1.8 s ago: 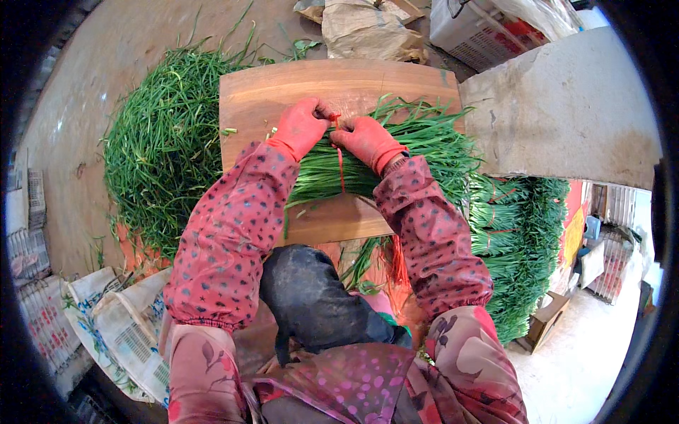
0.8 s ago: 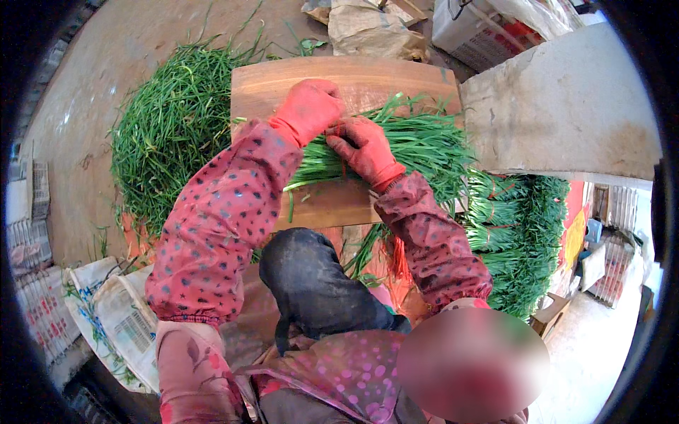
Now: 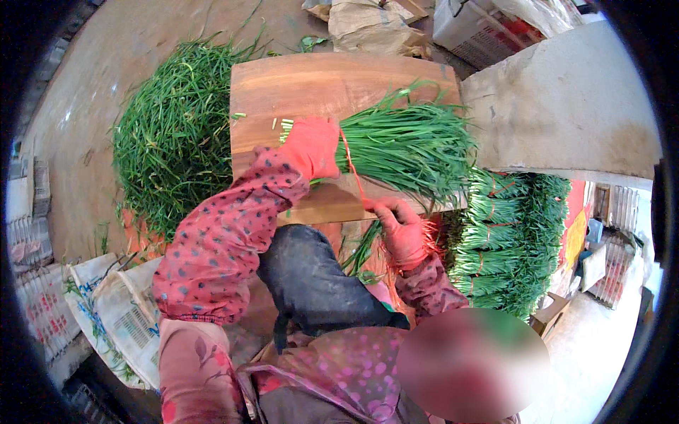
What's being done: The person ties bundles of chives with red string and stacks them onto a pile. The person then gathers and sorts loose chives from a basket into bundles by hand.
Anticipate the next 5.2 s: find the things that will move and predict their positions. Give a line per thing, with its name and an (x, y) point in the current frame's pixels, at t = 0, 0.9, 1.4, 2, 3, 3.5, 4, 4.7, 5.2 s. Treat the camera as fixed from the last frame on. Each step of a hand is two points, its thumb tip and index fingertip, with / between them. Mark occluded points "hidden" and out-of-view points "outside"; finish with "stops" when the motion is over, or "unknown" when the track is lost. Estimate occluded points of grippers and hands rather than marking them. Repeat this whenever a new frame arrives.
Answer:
bundle of green chives: (380, 143) (428, 58) (410, 85) (355, 122) (365, 114) (367, 135) (374, 144) stops
red tying string: (348, 157) (394, 169) (353, 157) (326, 150) (342, 144) (327, 112) (330, 124) (314, 173) (328, 160)
left hand: (335, 171)/(324, 137) (362, 139)/(351, 55) (338, 151)/(346, 116) (319, 155)/(314, 135) (330, 173)/(322, 116) (331, 159)/(310, 117) (335, 152)/(334, 141) (330, 173)/(325, 135) (325, 175)/(324, 145)
right hand: (368, 212)/(368, 203) (354, 139)/(374, 101) (366, 149)/(365, 136) (337, 164)/(343, 165) (357, 139)/(349, 141) (335, 97)/(325, 100) (328, 110)/(315, 114) (312, 156)/(303, 157) (348, 182)/(336, 183)

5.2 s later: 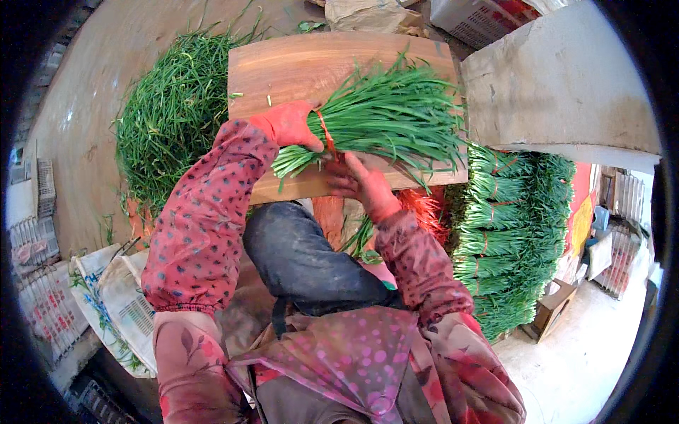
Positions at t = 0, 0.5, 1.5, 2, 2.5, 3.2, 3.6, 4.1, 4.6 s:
bundle of green chives: (369, 119) (362, 86) (206, 199) (242, 209) (235, 228) (245, 236) (245, 233) (250, 226) (259, 228)
red tying string: (326, 135) (339, 148) (216, 284) (236, 288) (244, 301) (255, 299) (258, 297) (257, 291) (256, 288)
left hand: (323, 148)/(322, 120) (352, 156)/(343, 127) (207, 263)/(182, 239) (228, 266)/(197, 247) (233, 281)/(203, 272) (237, 281)/(209, 269) (240, 278)/(214, 267) (232, 280)/(205, 254) (234, 288)/(199, 253)
right hand: (347, 155)/(335, 159) (364, 135)/(359, 125) (347, 78)/(344, 62) (356, 116)/(364, 96) (354, 140)/(350, 128) (300, 216)/(304, 229) (290, 273)/(290, 267) (281, 310)/(286, 312) (349, 252)/(337, 268)

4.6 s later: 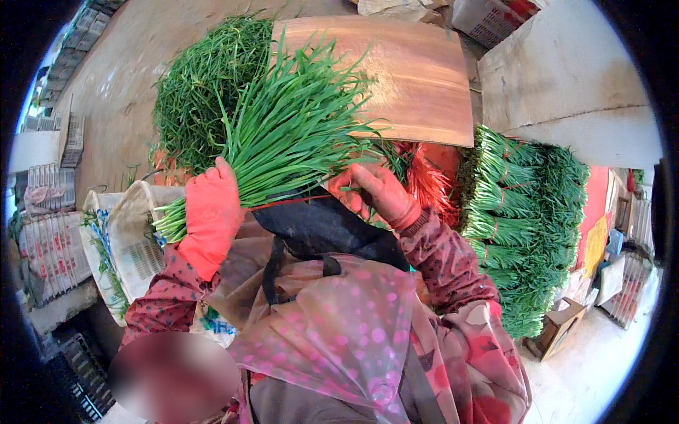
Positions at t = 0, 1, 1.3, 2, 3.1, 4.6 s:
bundle of green chives: (276, 148) (278, 156) (282, 163) (272, 162) (262, 182) (181, 198)
red tying string: (260, 207) (257, 211) (267, 215) (294, 225) (290, 229) (161, 195)
left hand: (239, 206)/(217, 156) (230, 196)/(219, 159) (228, 187)/(225, 154) (242, 197)/(265, 166) (250, 198)/(272, 169) (191, 182)/(153, 170)
right hand: (351, 166)/(339, 189) (381, 167)/(372, 182) (362, 176)/(354, 179) (301, 184)/(278, 168) (333, 134)/(337, 94) (144, 175)/(137, 129)

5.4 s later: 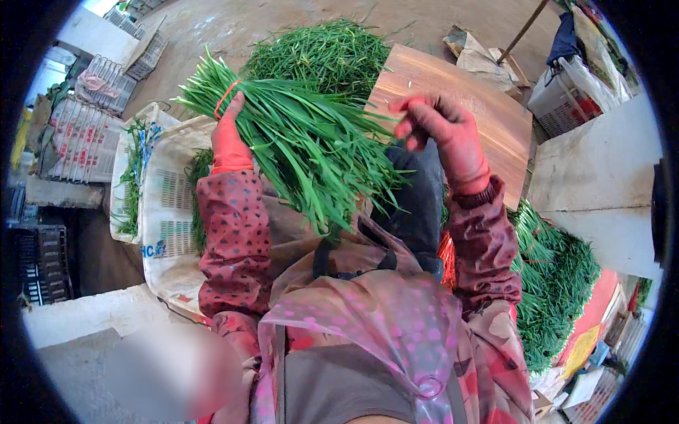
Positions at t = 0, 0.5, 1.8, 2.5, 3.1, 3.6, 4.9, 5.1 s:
bundle of green chives: (289, 132) (296, 134) (303, 136) (308, 144) (281, 162) (276, 165) (270, 160) (268, 156)
red tying string: (225, 99) (233, 103) (248, 97) (257, 104) (213, 174) (258, 231) stops
left hand: (240, 95)/(248, 93) (251, 99)/(257, 99) (260, 100)/(261, 97) (269, 106)/(265, 103) (225, 171)/(228, 149) (246, 200)/(230, 180) (245, 174)/(245, 173) (246, 173)/(247, 172)
right hand: (410, 101)/(393, 96) (401, 115)/(399, 94) (351, 148)/(342, 136) (339, 147)/(340, 137) (299, 194)/(291, 188) (303, 180)/(296, 172) (290, 199)/(276, 186) (291, 178)/(288, 166)

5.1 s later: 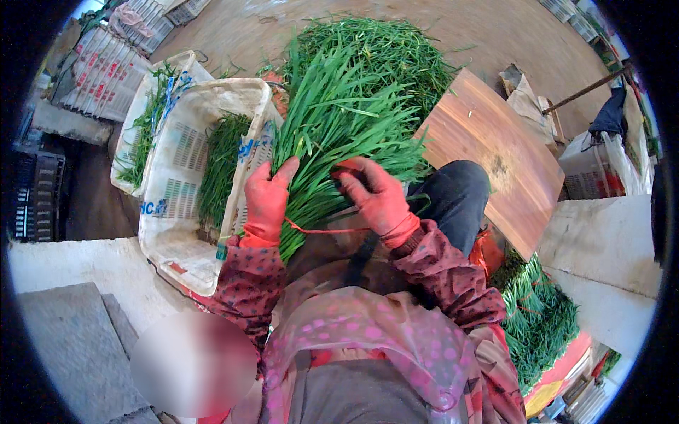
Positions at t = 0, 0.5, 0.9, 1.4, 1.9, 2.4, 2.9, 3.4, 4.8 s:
bundle of green chives: (324, 148) (323, 147) (326, 150) (329, 156) (319, 171) (318, 174) (327, 170) (320, 162) (311, 148)
red tying string: (297, 228) (299, 227) (300, 228) (293, 230) (283, 237) (283, 238) (284, 236) (279, 235) (295, 222)
left hand: (293, 159)/(292, 158) (295, 158)/(297, 158) (298, 159)/(298, 157) (290, 158)/(286, 156) (285, 168)/(279, 167) (288, 167)/(284, 166) (301, 178)/(295, 163) (281, 168)/(283, 162) (290, 153)/(292, 145)
right hand: (345, 181)/(344, 166) (322, 157)/(327, 135) (313, 162)/(318, 144) (410, 108)/(414, 107) (355, 115)/(362, 116) (332, 126)/(328, 107) (336, 188)/(326, 171) (319, 196)/(313, 174) (318, 182)/(317, 162)

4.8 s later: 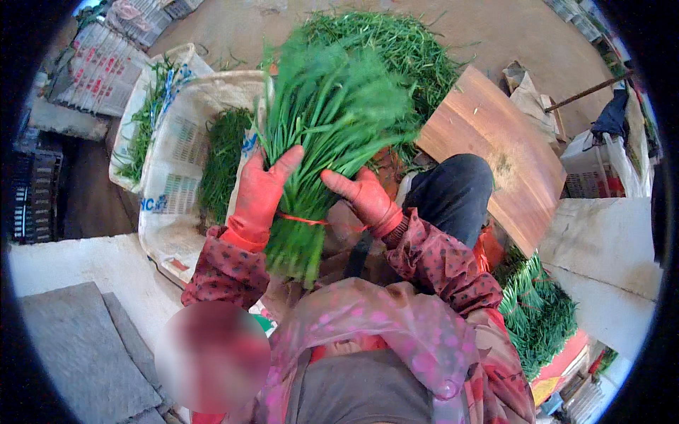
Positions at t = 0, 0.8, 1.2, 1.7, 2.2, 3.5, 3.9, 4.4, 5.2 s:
bundle of green chives: (318, 143) (383, 144) (386, 152) (380, 154) (379, 153) (366, 120) (374, 125) (378, 133) (374, 126)
red tying string: (302, 219) (381, 204) (373, 206) (373, 209) (369, 210) (363, 177) (380, 176) (381, 186) (378, 188)
left hand: (298, 149)/(298, 140) (362, 129)/(375, 123) (366, 133)/(375, 128) (357, 138)/(373, 134) (367, 148)/(371, 141) (345, 112)/(347, 97) (351, 114)/(355, 98) (349, 121)/(356, 108) (354, 126)/(359, 109)
right hand: (326, 179)/(324, 157) (439, 170)/(441, 168) (373, 216)/(381, 211) (378, 186)/(401, 177) (387, 191)/(395, 186) (370, 187)/(376, 169) (378, 264)/(377, 255) (379, 273)/(377, 263) (378, 252)/(373, 231)

